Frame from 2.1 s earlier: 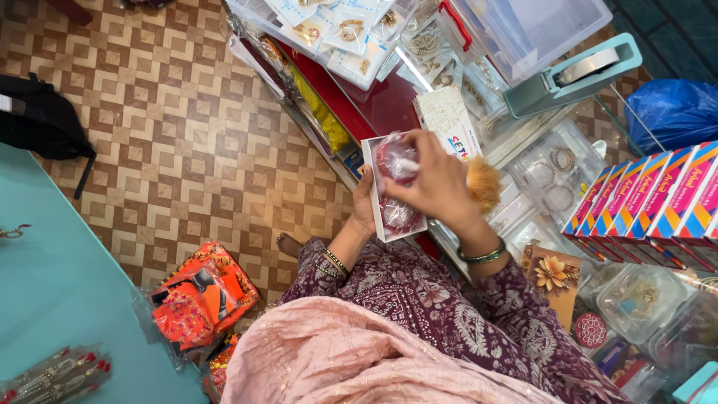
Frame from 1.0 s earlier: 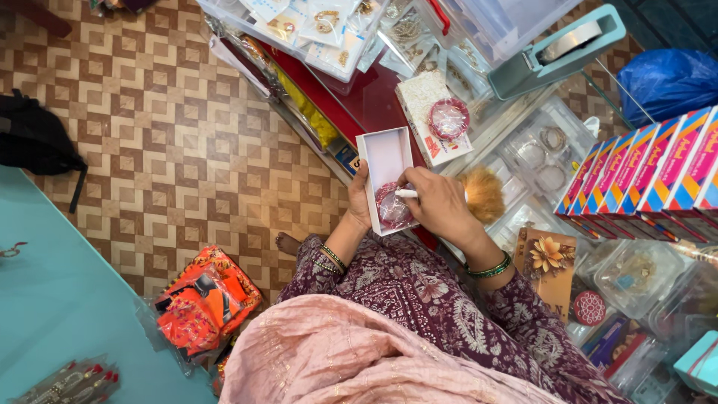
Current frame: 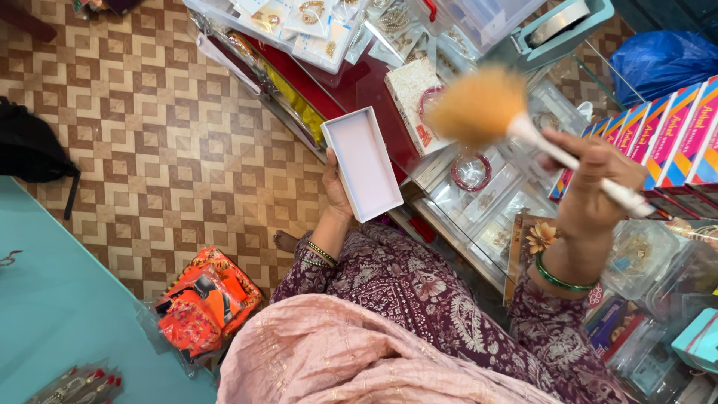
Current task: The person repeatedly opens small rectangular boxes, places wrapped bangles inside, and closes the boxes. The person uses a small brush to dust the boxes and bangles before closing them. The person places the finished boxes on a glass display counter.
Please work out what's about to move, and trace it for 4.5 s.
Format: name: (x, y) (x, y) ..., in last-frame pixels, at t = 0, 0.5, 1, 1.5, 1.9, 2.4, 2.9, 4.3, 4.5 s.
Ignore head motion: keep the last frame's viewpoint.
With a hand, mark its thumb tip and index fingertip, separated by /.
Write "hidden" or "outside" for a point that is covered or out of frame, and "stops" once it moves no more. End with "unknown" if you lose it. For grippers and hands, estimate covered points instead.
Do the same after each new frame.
dusting brush with white handle and tan bristles: (527, 132) (406, 190) (414, 218) (542, 141) (494, 130) (458, 150) (562, 170) (487, 159) (469, 163)
white cardboard box tray: (362, 164) (361, 157) (359, 151) (345, 150) (355, 155) (389, 168) (381, 158) (349, 153) (350, 154)
white patterned box lid with logo: (420, 105) (420, 105) (420, 105) (420, 105) (420, 105) (420, 105) (420, 105) (423, 102) (404, 105)
wrapped red bangle set: (435, 107) (435, 107) (435, 107) (441, 102) (432, 104) (390, 140) (376, 132) (339, 128) (340, 129)
wrapped red bangle set: (471, 172) (471, 172) (471, 172) (471, 172) (471, 172) (471, 172) (471, 172) (359, 176) (358, 175)
left hand: (329, 149)/(369, 137) (334, 150)/(370, 137) (335, 144)/(368, 134) (346, 136)/(346, 122) (321, 135)/(358, 124) (354, 140)/(397, 130) (340, 136)/(386, 128) (306, 139)/(341, 120) (312, 139)/(347, 123)
right hand: (586, 150)/(548, 141) (446, 203)/(442, 209) (431, 227)/(439, 229) (451, 119)/(470, 98) (422, 127)/(443, 81) (389, 171)/(387, 139) (469, 148)/(496, 108) (408, 148)/(433, 91) (402, 154)/(417, 106)

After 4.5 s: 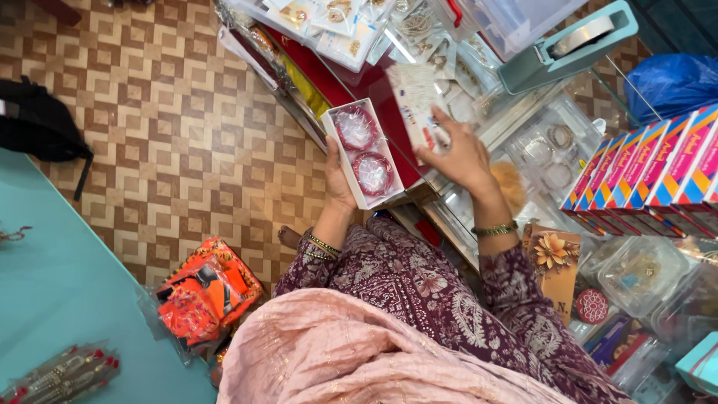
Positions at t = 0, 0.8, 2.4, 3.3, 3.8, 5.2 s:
dusting brush with white handle and tan bristles: (480, 171) (421, 191) (308, 206) (322, 210) (369, 219) outside
white cardboard box tray: (363, 154) (335, 162) hidden hidden hidden hidden
white patterned box lid with logo: (421, 109) (334, 152) hidden hidden hidden hidden
left hand: (328, 136)/(363, 123) (334, 147)/(348, 138) outside unknown
right hand: (414, 157)/(432, 110) (344, 206)/(344, 149) (265, 243)/(236, 212) (278, 227)/(260, 212) (362, 242)/(367, 226) outside

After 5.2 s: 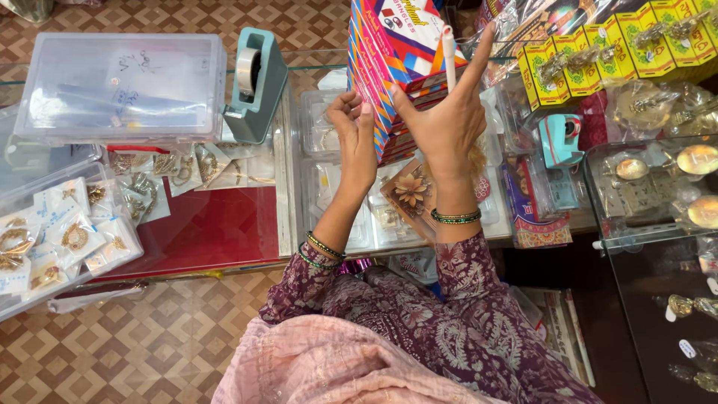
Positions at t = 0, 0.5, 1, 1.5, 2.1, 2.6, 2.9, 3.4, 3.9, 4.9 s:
dusting brush with white handle and tan bristles: (462, 112) (378, 188) (308, 254) (288, 252) (338, 184) (326, 209) (288, 239) (294, 238) (302, 191) (289, 209)
white cardboard box tray: hidden (303, 157) (229, 265) (235, 287) (255, 260) (239, 261) (235, 262) (240, 260) (228, 258) (271, 240)
colorful Arihant bangle box lid: (406, 34) (286, 145) (190, 285) (158, 328) (236, 213) (231, 220) stops
wrapped pale translucent bangle set: hidden hidden hidden hidden (263, 286) (250, 285) (247, 287) (244, 291) (260, 210) (234, 194)
wrapped pale translucent bangle set: hidden hidden hidden hidden (227, 253) (209, 257) (204, 257) (208, 255) (196, 257) (228, 247)
left hand: (366, 108)/(352, 94) (248, 162)/(272, 118) (188, 280)/(212, 228) (186, 308)/(209, 241) (207, 268)/(244, 232) (192, 275)/(225, 232) (186, 278)/(219, 234) (188, 276)/(221, 233) (180, 277)/(205, 234) (229, 242)/(256, 209)
right hand: (391, 89)/(495, 33) (333, 207)/(380, 137) (259, 291)/(231, 231) (253, 293)/(218, 241) (289, 205)/(284, 167) (276, 236)/(266, 214) (247, 269)/(239, 258) (252, 259)/(252, 246) (265, 179)/(260, 171) (258, 258)/(225, 219)

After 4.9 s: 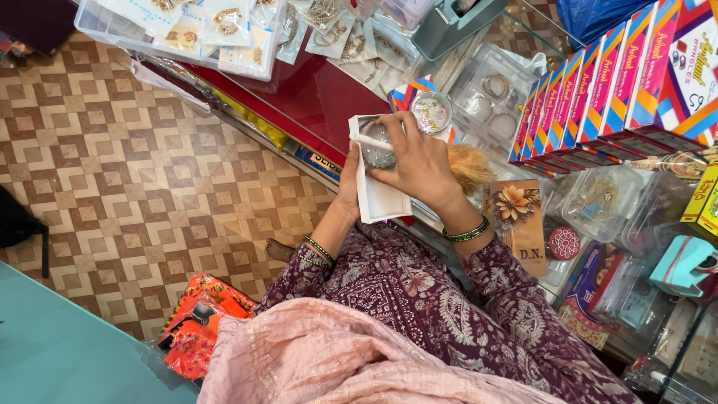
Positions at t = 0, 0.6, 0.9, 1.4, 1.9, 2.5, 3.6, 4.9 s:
dusting brush with white handle and tan bristles: (438, 158) (495, 174) (484, 175) (450, 141) (406, 152) (425, 237) (439, 195) (427, 204)
white cardboard box tray: (379, 168) (365, 160) (361, 158) (354, 146) (351, 132) (323, 115) (377, 183) (348, 158)
wrapped pale translucent bangle set: (431, 111) (431, 111) (431, 111) (431, 111) (431, 111) (431, 111) (431, 111) (363, 184)
wrapped pale translucent bangle set: (378, 146) (446, 147) (441, 144) (439, 157) (439, 157) (439, 157) (373, 176) (338, 137)
left hand: (352, 141)/(389, 134) (332, 139)/(376, 134) (326, 139)/(369, 133) (319, 133)/(364, 120) (315, 132)/(357, 114) (302, 113)/(330, 96) (342, 154)/(384, 151) (308, 143)/(346, 126)
right hand: (373, 174)/(384, 121) (432, 164)/(458, 131) (425, 172)/(452, 140) (466, 173)/(460, 155) (412, 183)/(405, 171) (423, 222)/(413, 223) (372, 202)/(383, 172) (364, 212)/(380, 178)

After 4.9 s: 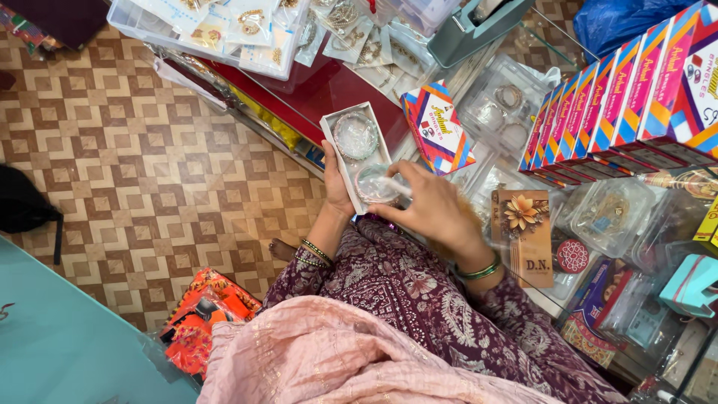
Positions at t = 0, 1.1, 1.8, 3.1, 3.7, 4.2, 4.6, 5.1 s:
dusting brush with white handle and tan bristles: (438, 208) (424, 211) (439, 200) (417, 131) (404, 175) (405, 243) (390, 188) (318, 232)
white cardboard box tray: (361, 158) (352, 161) (358, 167) hidden (338, 164) (317, 161) hidden hidden
colorful Arihant bangle box lid: (438, 128) (438, 128) (379, 150) (350, 160) (346, 163) (296, 163) (256, 175) outside
left hand: (322, 141)/(361, 126) (312, 141)/(354, 127) (332, 139)/(371, 126) (338, 151)/(361, 132) (320, 142)/(345, 124) (317, 137)/(334, 126) (264, 162)/(279, 144) outside
right hand: (374, 211)/(392, 179) (377, 216)/(355, 181) (378, 200)/(390, 151) (447, 163)/(422, 155) (445, 175)/(436, 188) (403, 207)/(398, 221) (420, 162)/(395, 178) (318, 205)/(318, 220)

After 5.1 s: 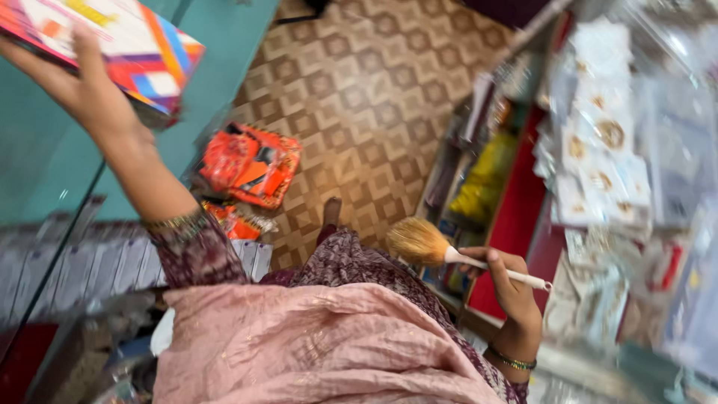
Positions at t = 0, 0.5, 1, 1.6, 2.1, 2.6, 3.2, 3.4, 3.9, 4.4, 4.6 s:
dusting brush with white handle and tan bristles: (458, 257) (439, 227) (448, 232) (472, 250) outside outside (520, 334) (595, 355) (598, 298) (648, 293) (508, 317)
colorful Arihant bangle box lid: (107, 45) (4, 85) outside hidden hidden hidden hidden hidden hidden hidden hidden
colorful Arihant bangle box: outside outside outside outside outside outside (573, 262) (543, 239) (549, 222) (544, 239) (542, 232)
left hand: (91, 48)/(10, 32) (78, 109)/outside (45, 63)/outside unknown
right hand: (492, 254)/(466, 253) (469, 218)/(447, 220) (479, 228)/(458, 226) (481, 268)/(476, 257) outside outside (512, 318)/(536, 315) (624, 357)/(603, 337) (597, 304)/(593, 294) (636, 300)/(630, 288) (509, 319)/(510, 319)

